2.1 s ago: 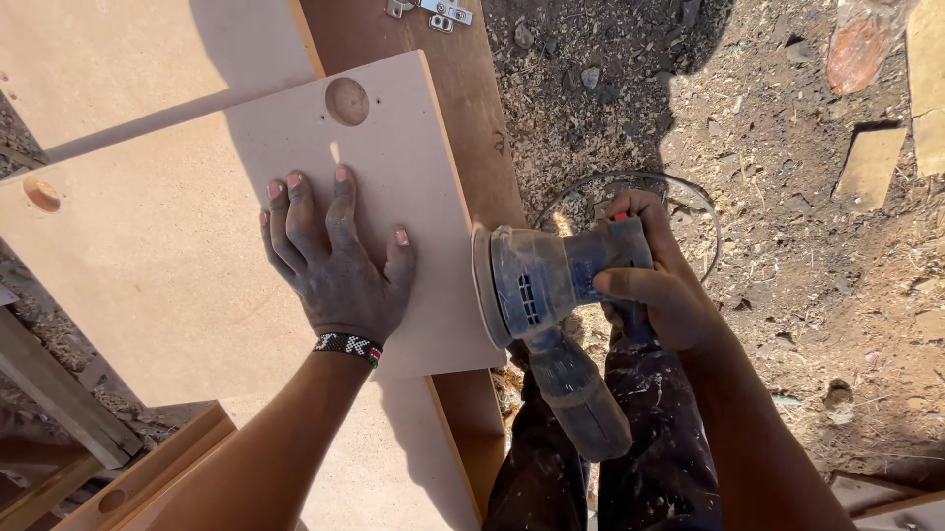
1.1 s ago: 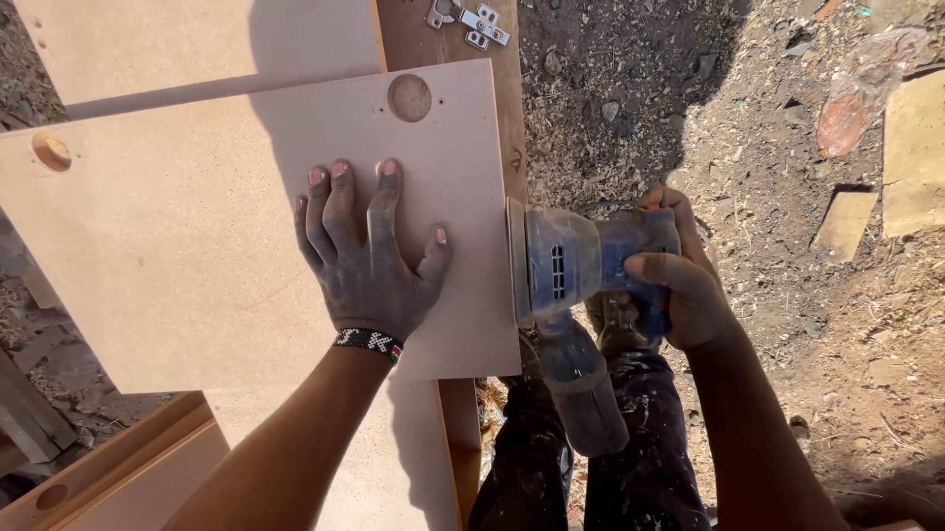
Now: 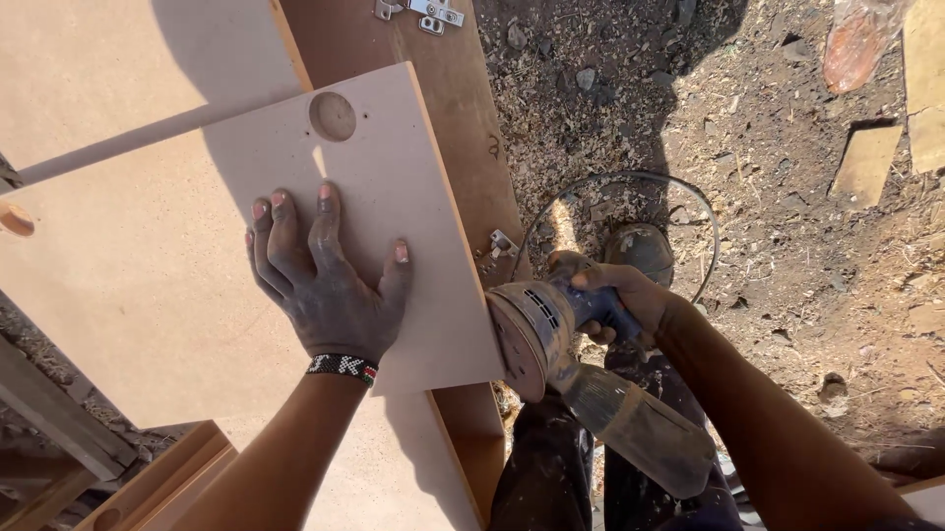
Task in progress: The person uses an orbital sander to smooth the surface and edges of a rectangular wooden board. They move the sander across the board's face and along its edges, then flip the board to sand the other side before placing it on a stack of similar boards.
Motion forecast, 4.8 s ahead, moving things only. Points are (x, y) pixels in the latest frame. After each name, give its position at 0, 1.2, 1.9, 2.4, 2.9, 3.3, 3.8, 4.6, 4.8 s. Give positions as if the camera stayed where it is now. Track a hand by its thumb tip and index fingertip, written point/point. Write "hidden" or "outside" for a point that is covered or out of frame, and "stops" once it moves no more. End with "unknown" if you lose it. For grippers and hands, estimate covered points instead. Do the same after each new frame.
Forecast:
blue orbital sander: (561, 327) (567, 254) (583, 332) (522, 120) (563, 317) (539, 227) (540, 208) (623, 347) (569, 385)
rectangular wooden board with two hinge holes: (244, 258) (203, 295) (210, 284) (229, 271) (251, 264) (229, 274) (209, 293) (231, 292) (258, 273)
left hand: (398, 241)/(324, 194) (395, 240)/(328, 196) (384, 241)/(333, 194) (421, 244)/(334, 193) (387, 242)/(329, 194) (396, 249)/(332, 203) (388, 237)/(333, 206) (395, 358)/(349, 334) (420, 364)/(437, 378)
right hand: (579, 285)/(555, 266) (609, 245)/(609, 190) (625, 326)/(618, 278) (558, 51)/(524, 62) (584, 280)/(563, 258) (579, 196)/(560, 159) (580, 194)/(592, 139) (678, 374)/(737, 287) (613, 425)/(660, 337)

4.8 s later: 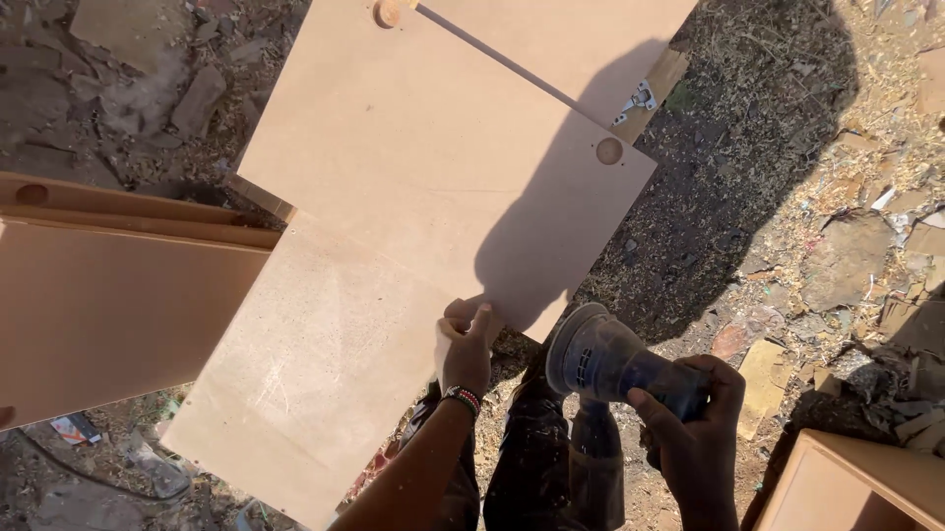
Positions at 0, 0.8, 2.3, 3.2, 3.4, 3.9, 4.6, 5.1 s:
blue orbital sander: (617, 369) (606, 412) (328, 327) (290, 313) (272, 318) (287, 339) (264, 383) (264, 383)
rectangular wooden board with two hinge holes: (443, 170) (406, 185) (127, 226) (113, 284) (136, 278) (81, 295) (119, 252) outside
left hand: (483, 307)/(472, 327) (406, 311)/(410, 315) (147, 354)/(143, 372) (134, 384)/(133, 381) (155, 387)/(155, 381) (119, 387)/(129, 372) (147, 339)/(156, 334) outside
right hand: (636, 398)/(689, 369) (626, 427)/(694, 374) (413, 310)/(445, 253) (383, 292)/(394, 236) (367, 296)/(371, 234) (375, 314)/(381, 252) (356, 364)/(346, 262) (131, 283)/(187, 240)

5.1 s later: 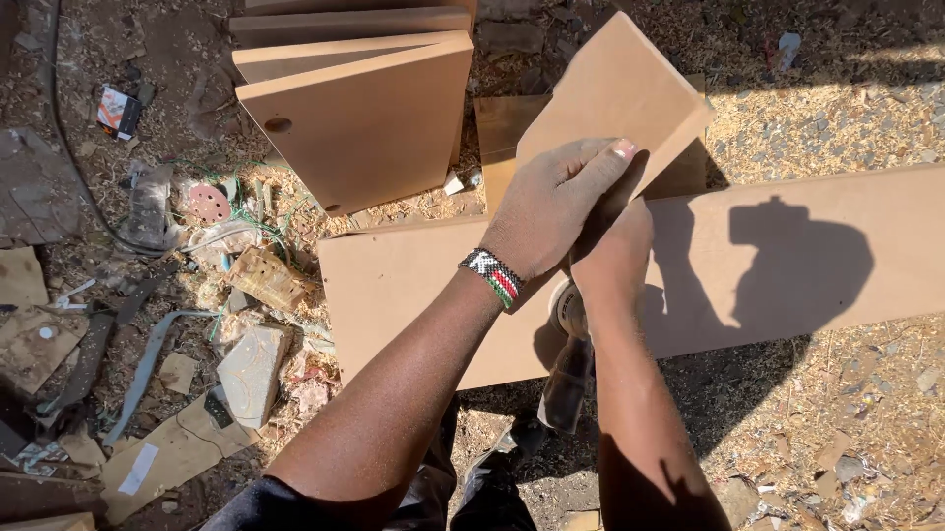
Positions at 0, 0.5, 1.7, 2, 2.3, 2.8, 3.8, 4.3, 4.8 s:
rectangular wooden board with two hinge holes: (613, 118) (585, 191) (506, 230) (524, 152) (463, 145) (492, 163) (387, 177) (392, 153) (391, 124)
left hand: (641, 136)/(639, 150) (513, 218)/(489, 235) (361, 217)/(413, 183) (270, 202)/(324, 168) (396, 186)/(396, 163) (323, 211)/(290, 207) (321, 186)/(279, 171) (377, 155)/(358, 133) (358, 148)/(342, 92)
right hand: (569, 198)/(597, 200) (566, 242)/(582, 228) (670, 218)/(707, 185) (701, 121)/(789, 134) (438, 160)/(402, 144) (620, 118)/(648, 96) (450, 193)/(469, 171) (417, 185)/(468, 106) (424, 155)/(439, 67)

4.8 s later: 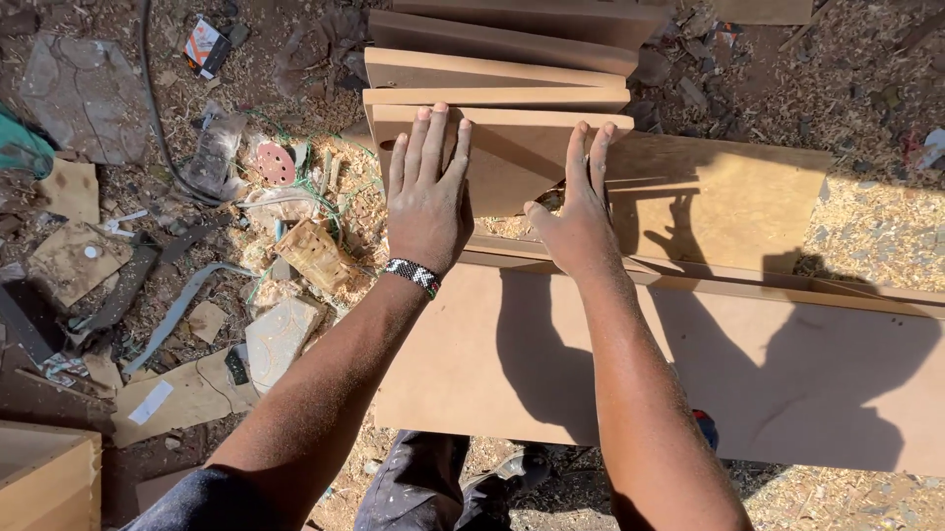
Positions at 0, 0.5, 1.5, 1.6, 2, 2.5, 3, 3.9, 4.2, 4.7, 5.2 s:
blue orbital sander: (704, 429) (704, 429) (654, 398) (652, 397) (669, 412) outside outside outside outside outside (601, 494)
left hand: (461, 182)/(465, 124) (522, 365)/(528, 319) (578, 321)/(588, 268) (570, 320)/(582, 269) (538, 357)/(550, 304) (532, 424)/(521, 416) (524, 433)/(514, 432) (514, 492)/(511, 493) (519, 489)/(510, 493) (531, 396)/(530, 389) (551, 352)/(565, 351)
right hand: (531, 209)/(578, 121) (609, 382)/(639, 361) (619, 411)/(668, 394) (616, 410)/(667, 393) (643, 415)/(682, 397) outside outside outside outside (564, 527)/outside (567, 479)/(589, 503)

